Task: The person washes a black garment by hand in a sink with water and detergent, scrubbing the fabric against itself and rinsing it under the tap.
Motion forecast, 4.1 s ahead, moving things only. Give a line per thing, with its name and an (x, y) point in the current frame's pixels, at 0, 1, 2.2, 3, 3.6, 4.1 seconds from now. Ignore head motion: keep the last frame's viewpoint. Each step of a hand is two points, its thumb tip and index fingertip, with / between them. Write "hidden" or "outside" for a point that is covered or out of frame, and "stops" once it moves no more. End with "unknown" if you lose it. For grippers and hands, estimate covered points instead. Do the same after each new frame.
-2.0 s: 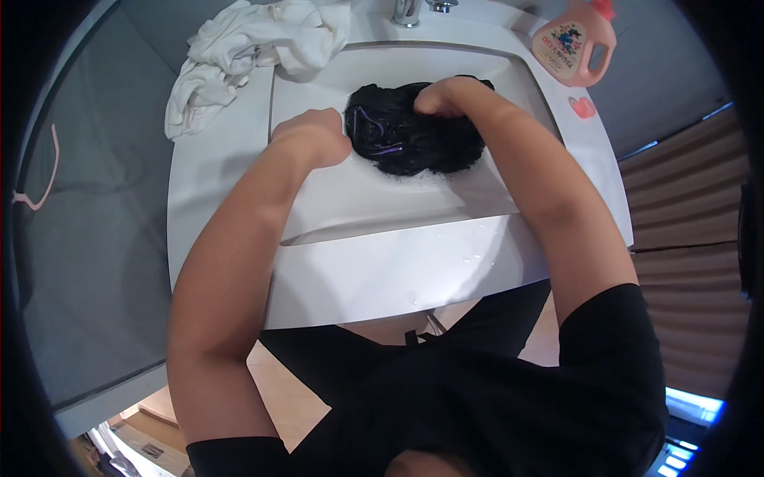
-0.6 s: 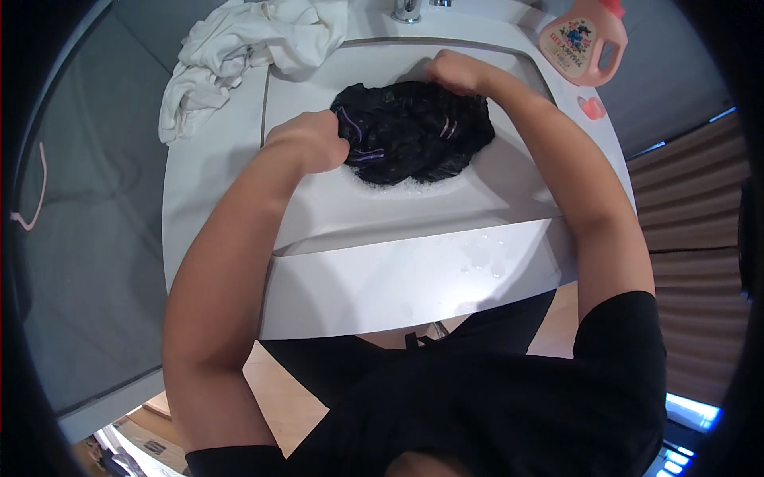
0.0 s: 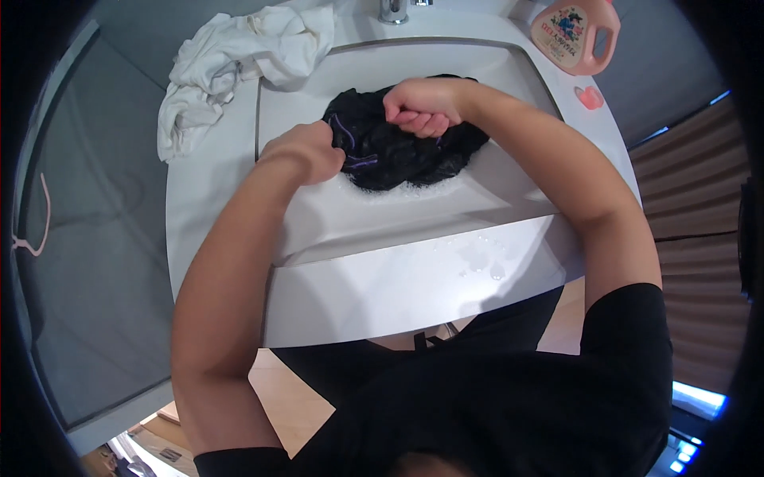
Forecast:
left hand: (333, 158)/(321, 154) (335, 156)/(322, 153) (334, 156)/(323, 153) (345, 159)/(328, 162) (363, 176)/(346, 159) (343, 171)/(332, 169)
right hand: (392, 129)/(416, 118) (379, 151)/(395, 147) (438, 79)/(451, 80) (416, 96)/(433, 92) (373, 97)/(386, 95) (334, 111)/(344, 108)

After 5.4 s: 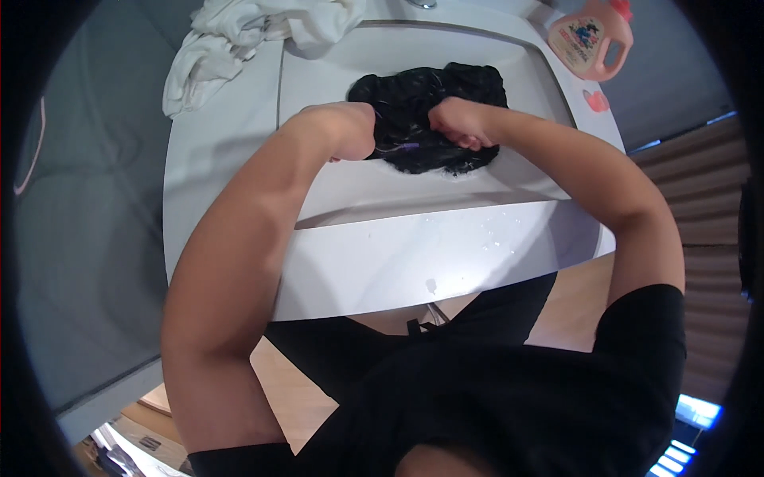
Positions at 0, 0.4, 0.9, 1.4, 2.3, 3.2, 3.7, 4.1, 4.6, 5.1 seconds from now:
left hand: (344, 145)/(346, 154) (342, 146)/(345, 155) (343, 145)/(352, 156) (342, 145)/(345, 154) (348, 149)/(347, 155) (348, 150)/(347, 159) (342, 148)/(345, 158) (335, 149)/(336, 155) (344, 146)/(344, 153) (401, 158)/(409, 104)
right hand: (428, 119)/(448, 117) (450, 101)/(467, 100) (462, 76)/(476, 75) (438, 72)/(453, 73) (374, 81)/(392, 78) (382, 130)/(402, 122) (445, 122)/(468, 117) (454, 93)/(471, 97) (473, 69)/(484, 77) (449, 86)/(450, 78)

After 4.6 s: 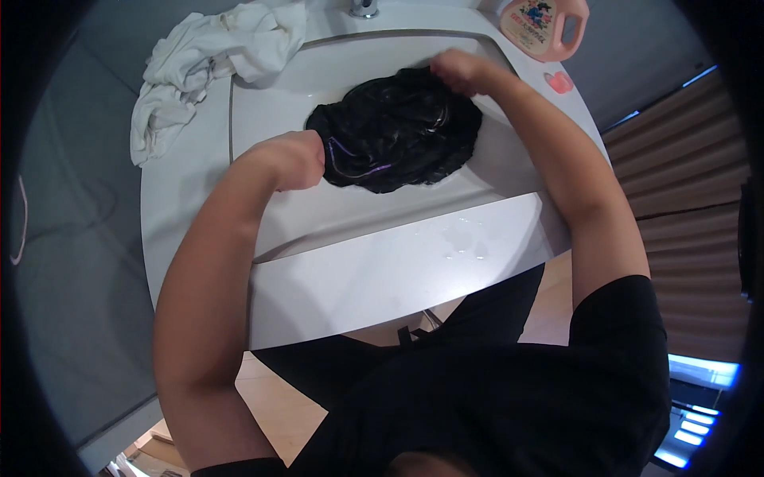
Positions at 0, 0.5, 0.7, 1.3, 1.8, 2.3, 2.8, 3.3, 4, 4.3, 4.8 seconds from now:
black garment with purple trim: (394, 131) (396, 128) (391, 130) (391, 120) (368, 154) (384, 116) (378, 110) (367, 164) (388, 111) (389, 103) (375, 116)
left hand: (306, 169)/(308, 175) (364, 173)/(366, 117) (391, 164)/(381, 113) (383, 112)/(365, 98) (326, 199)/(328, 167) (384, 140)/(379, 97) (371, 129)/(382, 100) (331, 213)/(368, 158) (377, 119)/(385, 90) (373, 106)/(376, 81) (346, 138)/(355, 110)
right hand: (430, 71)/(442, 77) (407, 92)/(409, 83) (398, 115)/(396, 93) (408, 91)/(406, 83) (403, 114)/(400, 100) (406, 118)/(373, 82) (415, 129)/(380, 75) (421, 111)/(399, 92) (411, 116)/(396, 84) (405, 124)/(389, 69) (413, 123)/(379, 97)

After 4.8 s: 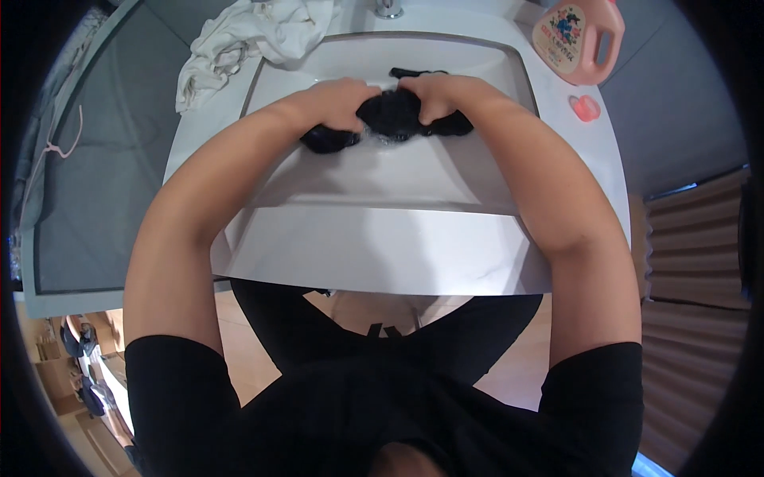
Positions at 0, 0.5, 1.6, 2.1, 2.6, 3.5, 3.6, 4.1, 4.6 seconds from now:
black garment with purple trim: (389, 113) (390, 170) (389, 160) (386, 153) (380, 145) (383, 144) (384, 148) (372, 152) (383, 153)
left hand: (356, 128)/(372, 104) (348, 193)/(379, 157) (368, 186)/(385, 144) (363, 178)/(393, 141) (367, 166)/(392, 122) (364, 162)/(387, 119) (367, 162)/(389, 122) (359, 160)/(379, 120) (382, 121)/(386, 109)
right hand: (424, 127)/(401, 96) (404, 121)/(404, 100) (436, 143)/(401, 120) (441, 119)/(439, 103) (314, 5)/(317, 17) (332, 35)/(338, 48) (368, 67)/(370, 69) (367, 81)/(363, 49) (385, 41)/(373, 49)

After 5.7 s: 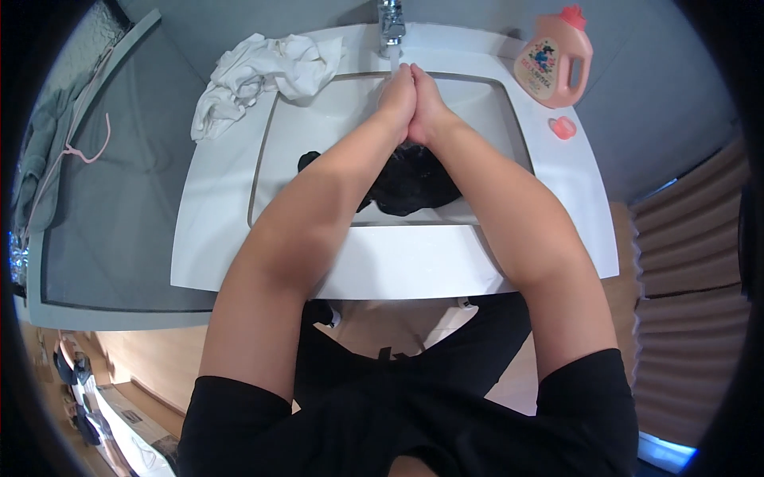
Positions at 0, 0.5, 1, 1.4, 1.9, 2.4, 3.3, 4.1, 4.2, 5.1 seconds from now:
left hand: (405, 66)/(411, 77) (442, 82)/(430, 82) (430, 63)/(429, 77) (400, 56)/(412, 71) (416, 64)/(417, 64) (417, 66)/(415, 77) (387, 53)/(403, 58) (408, 73)/(404, 83) (411, 76)/(403, 88) (417, 63)/(419, 80)
right hand: (415, 63)/(382, 78) (419, 59)/(385, 82) (403, 72)/(396, 75) (394, 85)/(389, 78) (400, 76)/(393, 69) (424, 61)/(394, 67) (397, 71)/(384, 64) (408, 84)/(395, 83) (410, 84)/(395, 89) (392, 77)/(388, 78)

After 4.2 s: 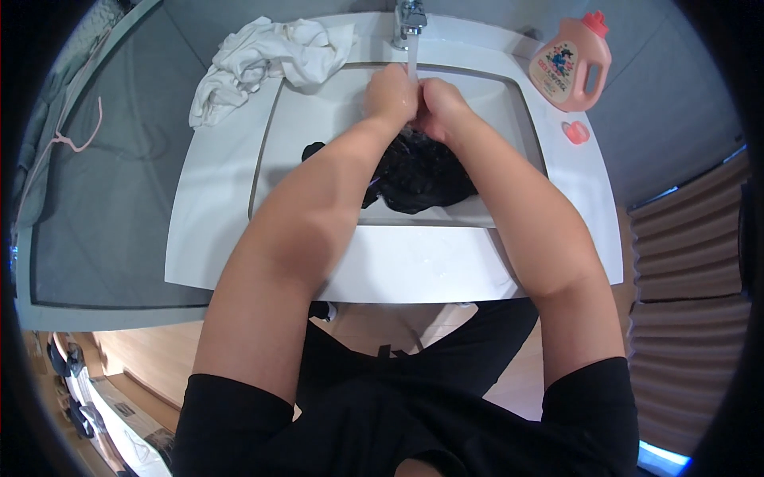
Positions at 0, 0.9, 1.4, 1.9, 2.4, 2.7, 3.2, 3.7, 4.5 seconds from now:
black garment with purple trim: (409, 176) (409, 176) (409, 176) (409, 176) (409, 176) (409, 176) (409, 176) (397, 172) (398, 118)
left hand: (414, 68)/(405, 80) (422, 55)/(423, 73) (396, 64)/(394, 65) (415, 78)/(412, 82) (421, 92)/(411, 86) (413, 77)/(399, 90) (417, 92)/(419, 80) (371, 194)/(377, 142) (344, 110)/(353, 84)
right hand: (413, 77)/(397, 81) (395, 68)/(390, 69) (403, 82)/(385, 81) (414, 60)/(387, 70) (415, 65)/(398, 77) (403, 73)/(386, 88) (419, 62)/(400, 74) (405, 195)/(400, 150) (435, 100)/(428, 70)

